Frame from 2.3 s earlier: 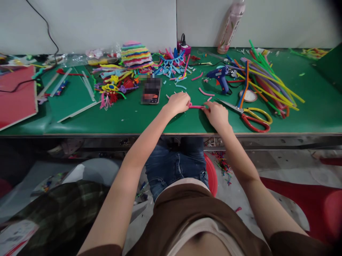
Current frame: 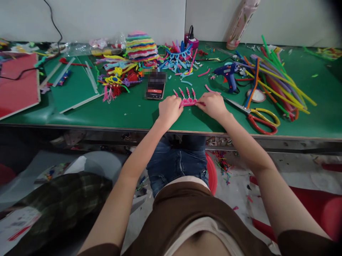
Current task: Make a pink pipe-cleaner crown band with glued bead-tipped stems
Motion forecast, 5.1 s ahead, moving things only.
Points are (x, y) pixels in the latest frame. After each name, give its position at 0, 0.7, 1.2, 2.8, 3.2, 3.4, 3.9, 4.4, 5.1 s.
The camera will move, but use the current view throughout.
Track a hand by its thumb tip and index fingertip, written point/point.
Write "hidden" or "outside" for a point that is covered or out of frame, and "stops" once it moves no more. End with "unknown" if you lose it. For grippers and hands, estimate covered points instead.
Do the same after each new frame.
pink pipe-cleaner crown band: (188, 102) (193, 101) (192, 102) (194, 85) (189, 72) (188, 75) (191, 87) (190, 84) (193, 86)
left hand: (181, 106)/(181, 106) (190, 103)/(189, 104) (186, 104)/(187, 103) (188, 85)/(189, 84) (185, 74)/(185, 77) (183, 76)/(184, 81) (187, 81)/(189, 88) (182, 87)/(181, 88) (179, 78)/(181, 90)
right hand: (197, 104)/(197, 104) (197, 103)/(199, 104) (198, 104)/(197, 104) (194, 83)/(197, 85) (219, 62)/(211, 64) (210, 68)/(206, 67) (192, 68)/(191, 73) (195, 66)/(193, 75) (198, 70)/(200, 79)

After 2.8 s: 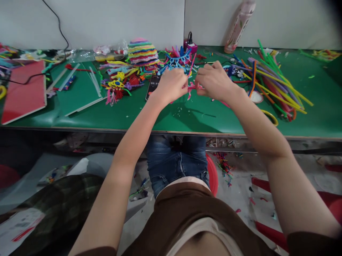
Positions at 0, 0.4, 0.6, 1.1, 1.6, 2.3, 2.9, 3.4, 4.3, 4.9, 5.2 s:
pink pipe-cleaner crown band: (192, 87) (187, 76) (187, 78) (190, 90) (189, 87) (191, 88) (192, 89) (193, 91) (177, 95) (177, 90) (178, 91)
blue hot glue gun: (230, 70) (230, 70) (230, 70) (230, 70) (230, 70) (230, 70) (230, 70) (230, 70) (230, 70) (235, 61) (233, 68)
left hand: (187, 88)/(187, 87) (184, 78)/(184, 80) (182, 79)/(183, 84) (186, 84)/(188, 91) (181, 90)/(180, 91) (178, 81)/(180, 92) (171, 83)/(178, 92) (173, 94)/(173, 100) (186, 66)/(183, 70) (180, 59)/(177, 61) (186, 61)/(181, 62)
right hand: (193, 86)/(196, 88) (216, 66)/(208, 68) (207, 72)/(204, 70) (190, 72)/(189, 76) (193, 70)/(192, 78) (196, 74)/(198, 82) (198, 75)/(199, 84) (198, 77)/(201, 86) (225, 74)/(241, 62) (222, 72)/(225, 72) (215, 79)/(219, 81)

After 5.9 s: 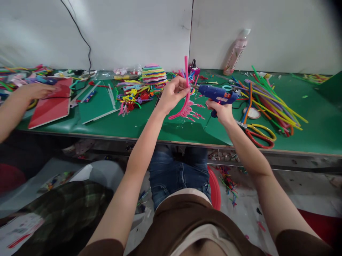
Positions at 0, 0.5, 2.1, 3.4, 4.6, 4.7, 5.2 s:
blue hot glue gun: (216, 95) (216, 97) (228, 84) hidden (224, 107) stops
right hand: (206, 101)/(210, 103) (206, 103)/(210, 106) (221, 93)/(223, 88) (193, 86)/(194, 87) (187, 94)/(190, 93) stops

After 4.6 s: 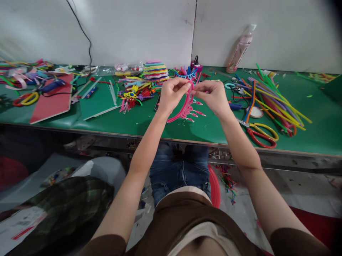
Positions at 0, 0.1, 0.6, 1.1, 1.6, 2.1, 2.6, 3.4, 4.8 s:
left hand: (192, 83)/(190, 85) (192, 83)/(190, 84) (191, 83)/(190, 84) (188, 77)/(189, 77) (191, 81)/(190, 83) (193, 82)/(191, 83) (194, 93)/(193, 90) (191, 93)/(194, 96) (193, 91)/(194, 89)
right hand: (190, 91)/(192, 90) (191, 92)/(192, 91) (190, 94)/(190, 90) (192, 100)/(186, 90) (187, 102)/(187, 102) (188, 98)/(189, 99) (191, 95)/(188, 96) (192, 92)/(194, 97) (193, 91)/(192, 92)

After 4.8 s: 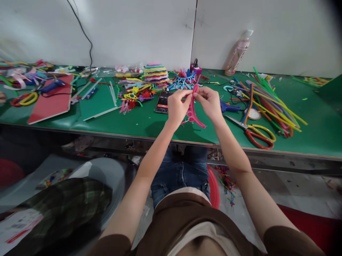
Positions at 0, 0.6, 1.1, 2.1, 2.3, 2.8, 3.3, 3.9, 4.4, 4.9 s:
pink pipe-cleaner crown band: (191, 112) (193, 105) (188, 100) (190, 109) (189, 110) (185, 114) (183, 116) (186, 117) (194, 118) (194, 120)
left hand: (193, 93)/(194, 91) (195, 85)/(192, 86) (186, 86)/(182, 85) (184, 103)/(185, 105) (184, 103)/(185, 105) (175, 106)/(177, 108) (174, 110)/(176, 111) (175, 114)/(175, 112) (176, 112)/(178, 110) (180, 121)/(180, 119)
right hand: (193, 93)/(191, 93) (192, 91)/(193, 90) (189, 96)/(187, 99) (187, 103)/(186, 106) (186, 104)/(184, 105) (179, 109)/(179, 109) (181, 111)/(180, 113) (184, 112)/(183, 114) (199, 111)/(195, 109) (203, 116)/(200, 114)

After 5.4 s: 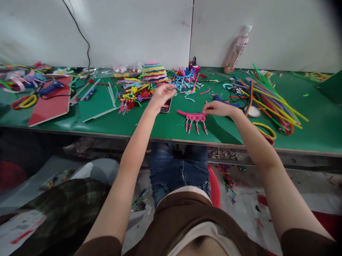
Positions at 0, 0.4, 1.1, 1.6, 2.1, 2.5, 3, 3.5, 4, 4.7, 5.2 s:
pink pipe-cleaner crown band: (195, 117) (197, 111) (199, 116) (198, 115) (196, 114) (192, 106) stops
left hand: (173, 92)/(173, 91) (176, 101)/(177, 103) (194, 102)/(193, 104) (193, 102)/(191, 101) (194, 102)/(191, 106) (181, 93)/(182, 93) (182, 99)/(184, 95) (188, 103)/(186, 97) (187, 101)/(189, 97) (186, 98)/(192, 97) (184, 99)/(194, 102)
right hand: (203, 113)/(204, 115) (207, 107)/(205, 109) (191, 100)/(192, 101) (188, 96)/(192, 98) (186, 97)/(190, 101) (191, 104)/(191, 106) (191, 102)/(191, 107) (199, 105)/(200, 105) (204, 91)/(195, 103) (207, 91)/(196, 102) (211, 90)/(195, 103)

